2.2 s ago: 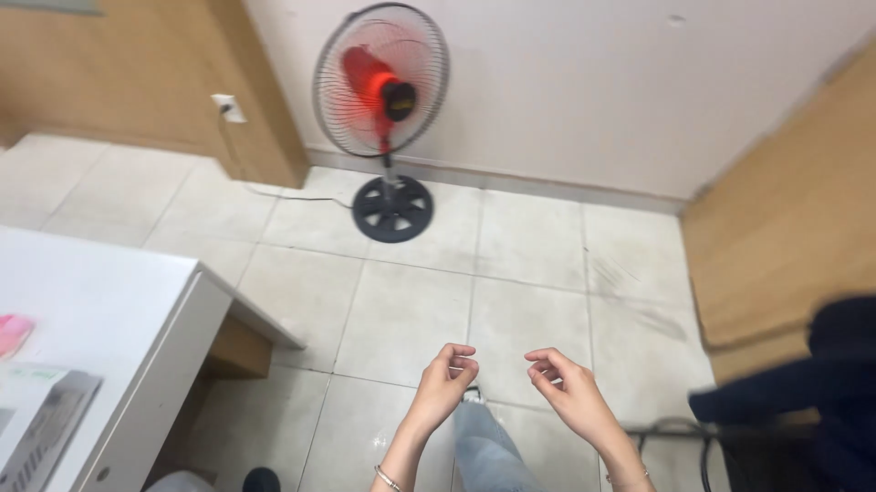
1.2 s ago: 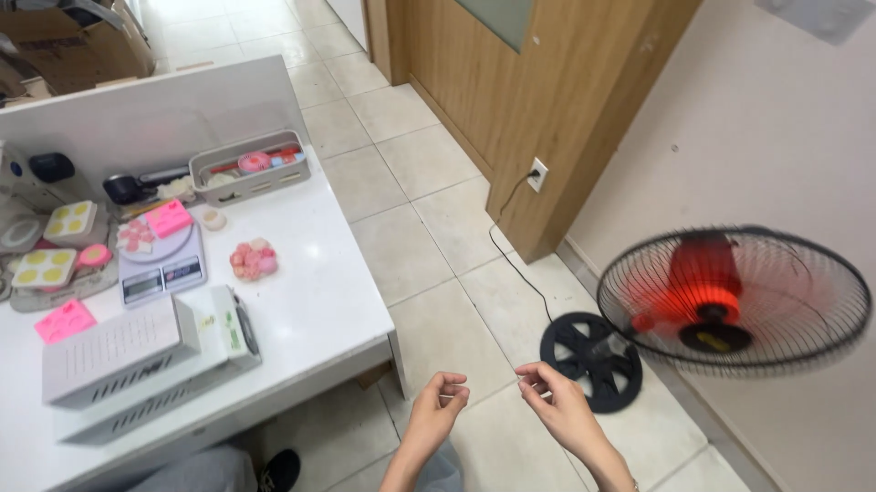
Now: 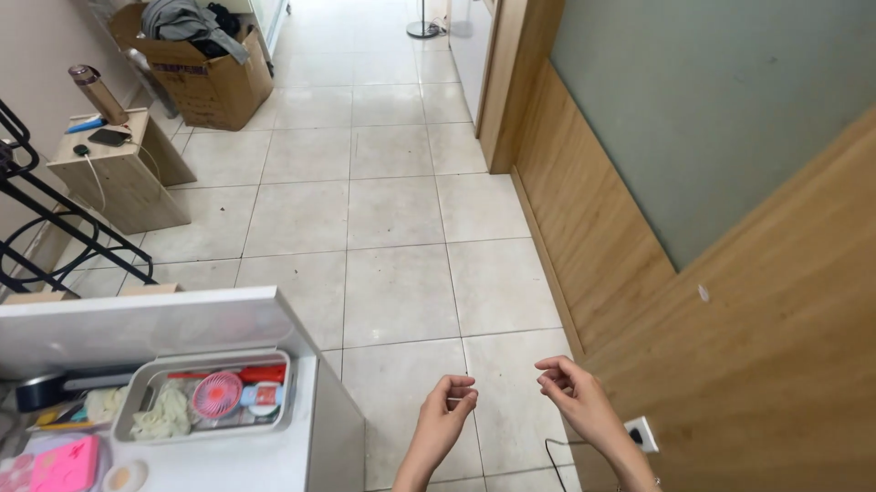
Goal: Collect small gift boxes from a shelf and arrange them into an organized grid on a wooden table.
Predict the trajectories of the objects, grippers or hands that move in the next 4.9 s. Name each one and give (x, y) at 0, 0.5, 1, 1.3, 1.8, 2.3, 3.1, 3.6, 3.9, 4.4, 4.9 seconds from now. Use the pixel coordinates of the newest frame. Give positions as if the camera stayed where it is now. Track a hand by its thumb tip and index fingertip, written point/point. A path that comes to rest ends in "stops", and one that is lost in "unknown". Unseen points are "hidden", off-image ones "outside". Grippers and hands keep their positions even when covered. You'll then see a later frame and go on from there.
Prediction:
left hand: (473, 393)/(472, 384) (443, 236)/(443, 233) (432, 116)/(432, 116) (430, 63)/(430, 66) (432, 13)/(433, 15) outside outside outside outside outside outside
right hand: (541, 379)/(537, 369) (499, 222)/(496, 219) (480, 106)/(478, 105) (478, 58)/(475, 58) (472, 7)/(471, 8) outside outside outside outside outside outside

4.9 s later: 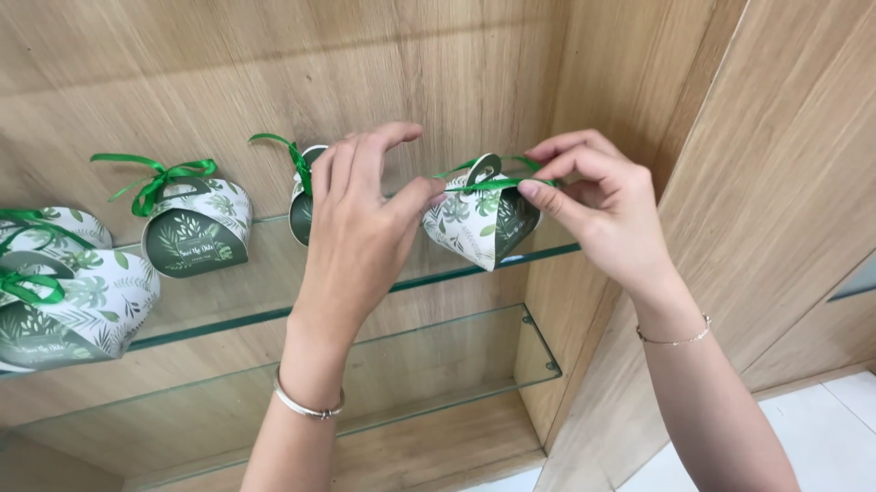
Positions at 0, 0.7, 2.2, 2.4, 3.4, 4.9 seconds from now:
left hand: (436, 196)/(431, 184) (430, 228)/(419, 227) (478, 191)/(472, 169) (477, 190)/(476, 170) (485, 189)/(485, 150) (463, 164)/(451, 147)
right hand: (527, 188)/(531, 183) (533, 150)/(528, 162) (510, 156)/(497, 152) (506, 166)/(492, 154) (489, 174)/(479, 167) (477, 169)/(474, 143)

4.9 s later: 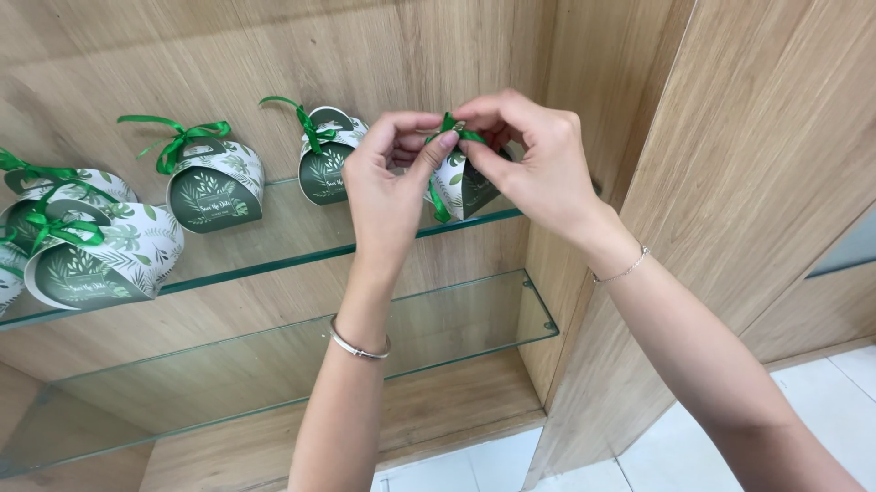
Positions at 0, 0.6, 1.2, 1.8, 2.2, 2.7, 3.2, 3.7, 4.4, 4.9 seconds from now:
green and white leaf-patterned gift box with ribbon: (465, 178) (466, 176) (457, 170) (459, 166) (470, 165) (491, 214) outside outside outside outside
left hand: (451, 136)/(439, 120) (451, 140)/(447, 131) (441, 134)/(453, 142) (436, 149)/(421, 155) (421, 151)/(409, 156) (499, 359)/(460, 315) outside/(698, 478) outside outside outside
right hand: (466, 141)/(461, 114) (472, 137)/(466, 122) (451, 155)/(468, 143) (480, 107)/(488, 106) (493, 113)/(500, 112) (486, 160)/(487, 159) outside unknown

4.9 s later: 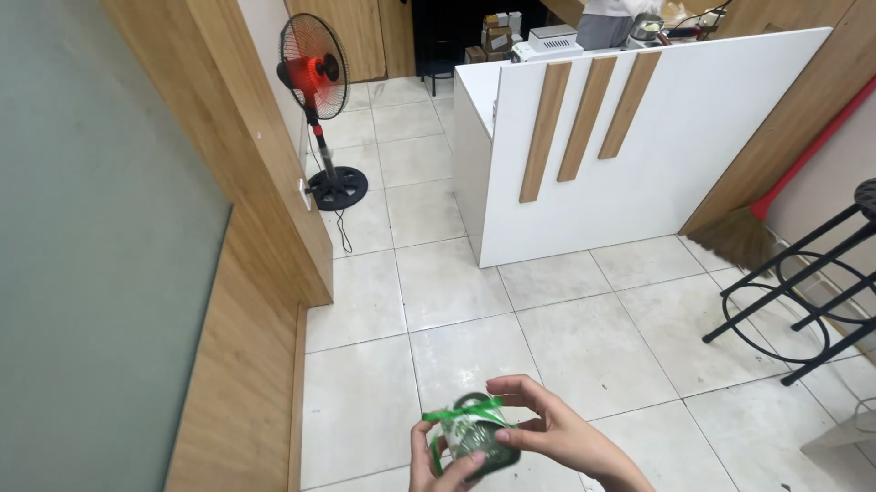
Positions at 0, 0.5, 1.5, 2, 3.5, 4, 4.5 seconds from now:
green and white leaf-patterned gift box with ribbon: (478, 436) (420, 230) (369, 81) (370, 37) outside outside outside
left hand: (476, 446)/(440, 411) (413, 241)/(403, 246) (362, 91)/(363, 103) (362, 45)/(364, 56) outside/(458, 2) outside outside
right hand: (494, 434)/(485, 387) (438, 236)/(438, 210) (381, 89)/(387, 88) (381, 44)/(384, 45) outside outside outside

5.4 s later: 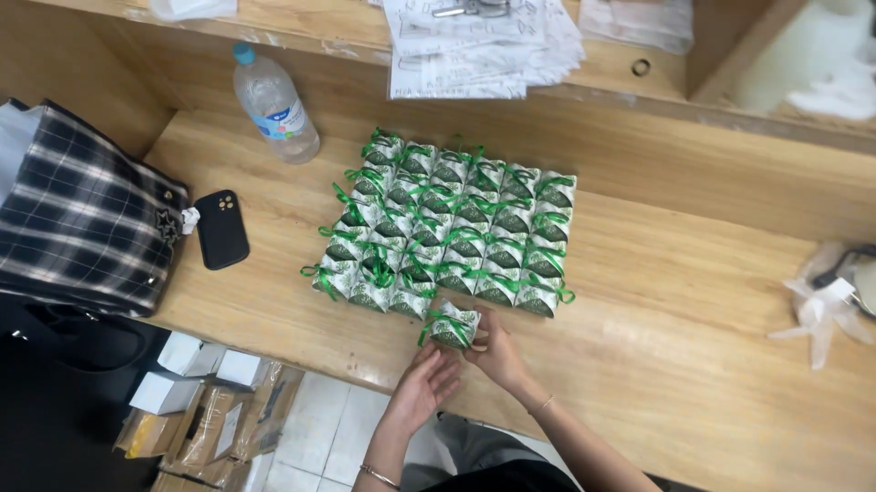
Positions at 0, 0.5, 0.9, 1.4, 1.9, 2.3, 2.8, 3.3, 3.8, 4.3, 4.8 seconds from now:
left hand: (433, 355)/(433, 343) (441, 345)/(442, 336) (424, 344)/(415, 334) (400, 381)/(404, 367) outside outside outside outside outside unknown
right hand: (464, 351)/(476, 307) (463, 345)/(470, 306) (467, 352)/(480, 308) (439, 401)/(435, 382) (357, 467)/(346, 461) outside outside outside outside unknown

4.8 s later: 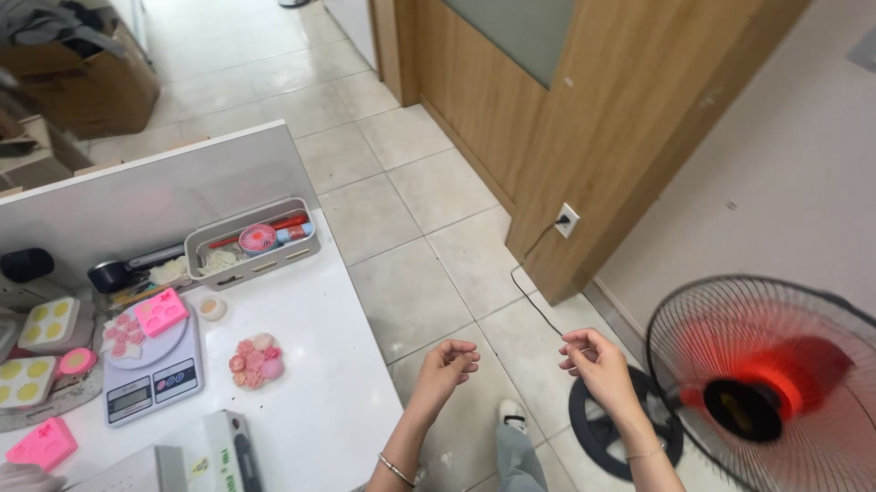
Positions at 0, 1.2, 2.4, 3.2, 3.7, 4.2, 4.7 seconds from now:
left hand: (468, 355)/(473, 349) (368, 98)/(371, 99) outside outside outside outside outside
right hand: (570, 347)/(564, 341) (439, 84)/(436, 86) outside outside outside outside outside

